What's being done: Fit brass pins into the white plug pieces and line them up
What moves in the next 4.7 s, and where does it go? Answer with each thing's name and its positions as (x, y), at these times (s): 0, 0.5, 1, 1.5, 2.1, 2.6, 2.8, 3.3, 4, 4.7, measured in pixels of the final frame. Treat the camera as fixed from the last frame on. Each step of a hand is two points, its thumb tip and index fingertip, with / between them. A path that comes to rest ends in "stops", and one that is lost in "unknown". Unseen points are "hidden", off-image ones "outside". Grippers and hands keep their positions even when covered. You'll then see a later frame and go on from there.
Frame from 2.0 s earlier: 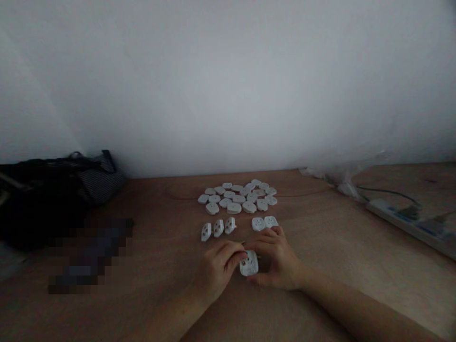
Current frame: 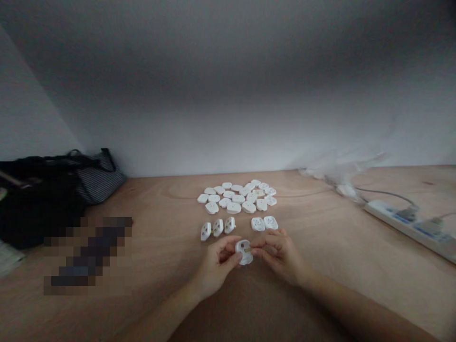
white plug piece: (244, 252) (242, 250) (244, 250) (252, 223) (241, 222) stops
white plug piece: (257, 223) (257, 223) (257, 223) (257, 223) (257, 223) (258, 227) (259, 234) (250, 253) (250, 254) (254, 248)
left hand: (245, 255)/(243, 241) (245, 252)/(242, 242) (245, 252)/(243, 241) (245, 287)/(248, 248) (241, 280)/(244, 246) (239, 246)/(243, 248) (235, 246)/(241, 246) (237, 252)/(242, 248) (241, 264)/(248, 251) (238, 252)/(240, 256)
right hand: (253, 250)/(250, 250) (253, 251)/(250, 252) (245, 277)/(245, 229) (254, 233)/(254, 218) (246, 232)/(246, 215) (257, 237)/(254, 221) (256, 248)/(254, 227) (248, 271)/(245, 245) (251, 267)/(252, 242) (254, 261)/(255, 237)

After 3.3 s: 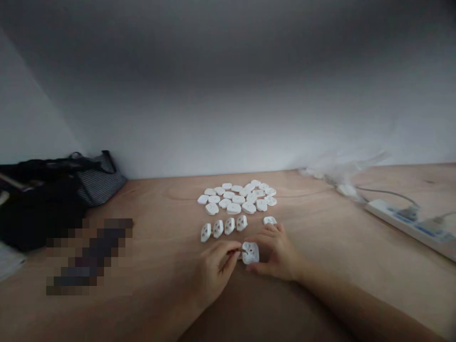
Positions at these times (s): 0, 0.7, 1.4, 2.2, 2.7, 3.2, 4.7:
left hand: (238, 253)/(243, 249) (242, 265)/(249, 252) (239, 252)/(240, 256) (240, 252)/(242, 250) (247, 257)/(246, 256) (244, 260)/(242, 248) (247, 278)/(245, 248)
right hand: (249, 272)/(246, 245) (252, 267)/(253, 242) (255, 262)/(255, 238) (248, 280)/(246, 244) (246, 282)/(245, 235) (249, 279)/(249, 229) (259, 246)/(257, 248)

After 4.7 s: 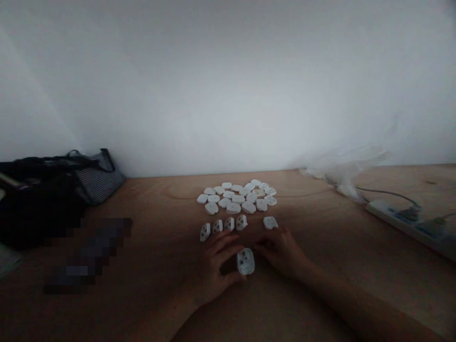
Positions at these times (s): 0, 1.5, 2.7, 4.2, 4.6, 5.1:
white plug piece: (246, 261) (243, 257) (257, 240) (252, 220) stops
white plug piece: (270, 222) (270, 222) (270, 222) (264, 248) (248, 246) (247, 253)
left hand: (246, 279)/(244, 249) (247, 272)/(242, 246) (250, 276)/(247, 243) (235, 250)/(239, 256) (232, 245)/(235, 243) (239, 254)/(244, 246)
right hand: (258, 246)/(257, 248) (252, 257)/(248, 262) (259, 251)/(256, 232) (265, 264)/(258, 242) (245, 265)/(247, 240) (241, 272)/(243, 247)

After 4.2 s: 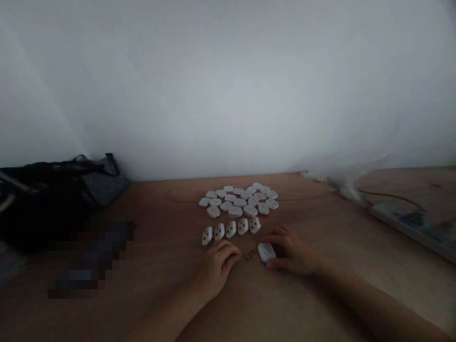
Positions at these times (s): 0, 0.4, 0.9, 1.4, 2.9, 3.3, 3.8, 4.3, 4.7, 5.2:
white plug piece: (266, 252) (250, 250) (249, 257) (250, 257) (253, 260) (252, 263) stops
left hand: (238, 254)/(242, 260) (234, 249)/(238, 247) (242, 258)/(246, 250) (242, 258)/(248, 257) (241, 255)/(246, 253) (244, 257)/(250, 254) (250, 270)/(249, 246) (253, 283)/(251, 250) (248, 277)/(247, 247) (250, 280)/(248, 249)
right hand: (268, 269)/(261, 246) (248, 269)/(249, 244) (244, 276)/(246, 251) (244, 276)/(248, 252) (250, 280)/(249, 251) (248, 284)/(246, 253) (251, 278)/(250, 235) (253, 295)/(248, 235) (256, 264)/(249, 259) (261, 248)/(261, 251)

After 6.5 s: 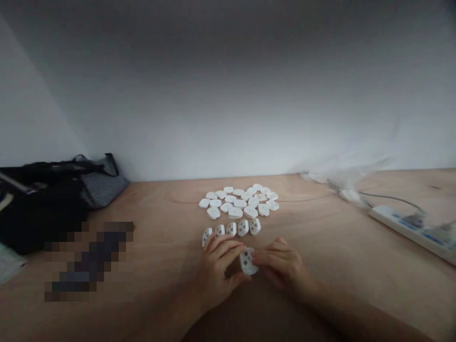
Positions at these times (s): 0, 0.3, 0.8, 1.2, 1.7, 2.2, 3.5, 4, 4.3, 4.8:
white plug piece: (249, 261) (248, 261) (249, 261) (260, 249) (266, 224) stops
white plug piece: (207, 237) (207, 237) (207, 237) (207, 237) (207, 237) (207, 237) (207, 240) (215, 247) (240, 256) (242, 252)
left hand: (253, 279)/(248, 250) (252, 278)/(248, 250) (253, 278)/(248, 248) (253, 281)/(248, 249) (255, 305)/(263, 267) (245, 298)/(253, 262) (219, 243)/(220, 239) (219, 258)/(221, 236) (245, 269)/(241, 246) (246, 264)/(244, 244)
right hand: (260, 264)/(251, 265) (257, 262)/(250, 262) (253, 291)/(247, 248) (261, 262)/(259, 241) (267, 231)/(264, 215) (265, 285)/(252, 258) (264, 288)/(248, 257) (264, 281)/(251, 260) (265, 269)/(257, 260) (264, 258)/(261, 260)

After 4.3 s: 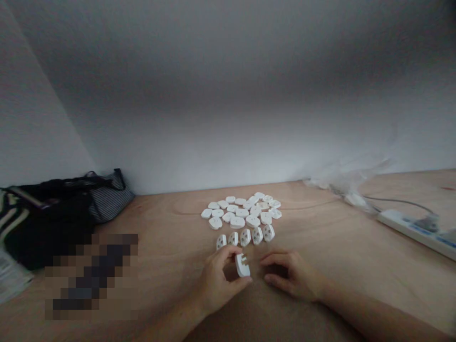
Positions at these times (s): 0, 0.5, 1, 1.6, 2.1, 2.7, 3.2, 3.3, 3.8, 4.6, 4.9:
white plug piece: (242, 266) (243, 261) (244, 262) (204, 244) (211, 248) (211, 248) (211, 248) (211, 248) (211, 248) (211, 248) hidden
white plug piece: (221, 242) (221, 242) (221, 242) (221, 242) (221, 242) (250, 262) (259, 265) (259, 266) (235, 243) (222, 244) (223, 244)
left hand: (248, 281)/(244, 256) (249, 275)/(247, 253) (251, 276)/(251, 266) (210, 254)/(211, 230) (224, 258)/(226, 228) (255, 277)/(251, 256) (267, 284)/(257, 255) (266, 283)/(256, 252) (241, 253)/(231, 232) (226, 255)/(225, 229) (235, 257)/(235, 227)
right hand: (269, 280)/(261, 271) (268, 269)/(265, 270) (268, 271)/(265, 273) (269, 272)/(265, 274) (270, 275)/(265, 275) (271, 262)/(268, 266) (277, 263)/(259, 253) (279, 268)/(257, 263) (278, 263)/(261, 253) (274, 265)/(261, 259) (274, 266)/(261, 261)

